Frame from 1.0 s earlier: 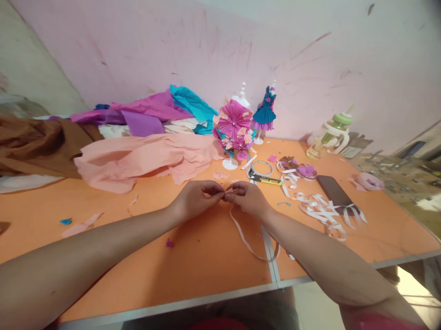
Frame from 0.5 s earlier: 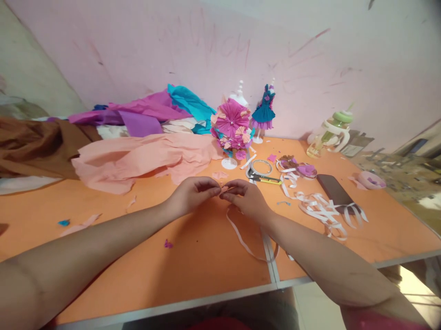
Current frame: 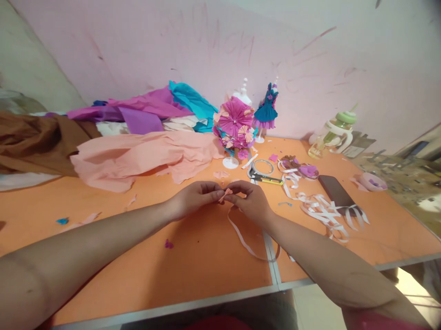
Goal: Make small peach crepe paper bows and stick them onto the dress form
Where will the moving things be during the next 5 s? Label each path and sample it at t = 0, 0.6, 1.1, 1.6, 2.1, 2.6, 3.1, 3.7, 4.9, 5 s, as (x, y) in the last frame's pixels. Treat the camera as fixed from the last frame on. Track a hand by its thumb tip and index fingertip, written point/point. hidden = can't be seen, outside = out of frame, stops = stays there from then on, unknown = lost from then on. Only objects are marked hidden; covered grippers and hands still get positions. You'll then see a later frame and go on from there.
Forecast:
left hand: (225, 193)/(222, 200) (226, 197)/(224, 195) (226, 195)/(225, 201) (226, 197)/(224, 195) (225, 194)/(224, 197) (224, 190)/(221, 193) (225, 196)/(224, 201) (225, 196)/(224, 198) (224, 193)/(225, 193) (225, 194)/(226, 188)
right hand: (225, 196)/(227, 193) (226, 194)/(230, 194) (228, 196)/(229, 194) (227, 195)/(230, 194) (228, 197)/(228, 182) (228, 193)/(230, 193) (225, 200)/(228, 189) (228, 197)/(229, 195) stops

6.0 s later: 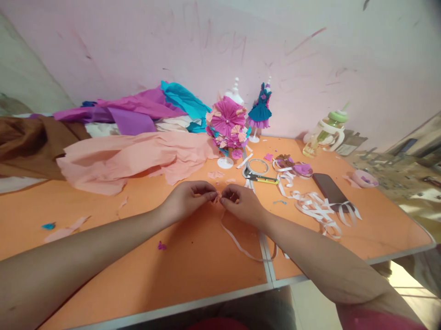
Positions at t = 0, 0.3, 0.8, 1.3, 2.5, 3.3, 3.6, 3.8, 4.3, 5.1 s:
left hand: (218, 194)/(216, 198) (217, 189)/(216, 191) (217, 189)/(220, 184) (219, 196)/(217, 197) (221, 199)/(218, 200) (218, 194)/(216, 196) (219, 193)/(217, 192) (220, 194)/(215, 196) (218, 192)/(219, 189) (221, 191)/(218, 191)
right hand: (223, 199)/(223, 201) (218, 200)/(221, 196) (220, 195)/(222, 199) (221, 196)/(224, 200) (219, 204)/(225, 209) (223, 196)/(224, 196) (222, 196)/(224, 197) (221, 197)/(222, 199) (223, 190)/(224, 191) (225, 191)/(224, 189)

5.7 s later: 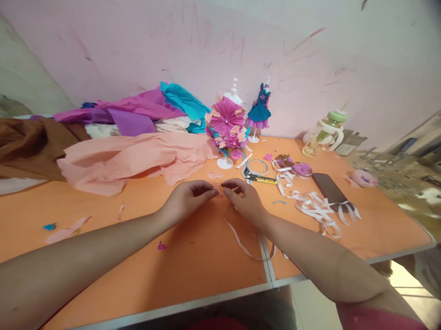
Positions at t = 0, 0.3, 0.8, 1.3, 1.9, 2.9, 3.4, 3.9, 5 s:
left hand: (219, 191)/(217, 194) (221, 195)/(218, 199) (220, 193)/(221, 189) (219, 193)/(219, 195) (219, 194)/(218, 194) (220, 200)/(215, 203) (222, 201)/(221, 201) (222, 199)/(219, 200) (220, 193)/(219, 193)
right hand: (225, 191)/(224, 189) (222, 196)/(224, 195) (226, 191)/(225, 193) (223, 191)/(223, 190) (224, 191)/(222, 191) (226, 198)/(223, 197) (224, 196)/(224, 198) (224, 195)/(225, 196) (223, 192)/(225, 190)

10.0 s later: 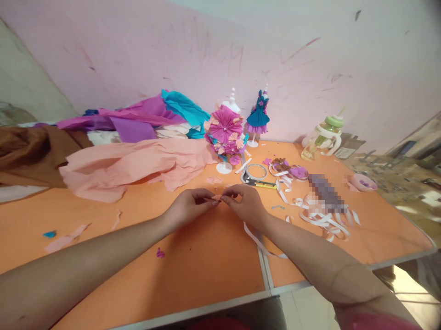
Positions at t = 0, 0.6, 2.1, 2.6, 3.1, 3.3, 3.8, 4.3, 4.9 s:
small peach crepe paper bow: (218, 197) (218, 194) (217, 196) (217, 196) (219, 196) (217, 191) (213, 190) (216, 190) (215, 193)

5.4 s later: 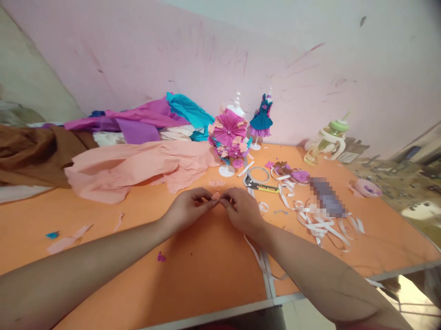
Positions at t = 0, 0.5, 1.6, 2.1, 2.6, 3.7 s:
right hand: (223, 200)/(222, 199) (219, 201)/(221, 201) (218, 205)/(219, 205) (220, 201)/(221, 202) (258, 189)/(260, 187) (272, 190)/(268, 185)

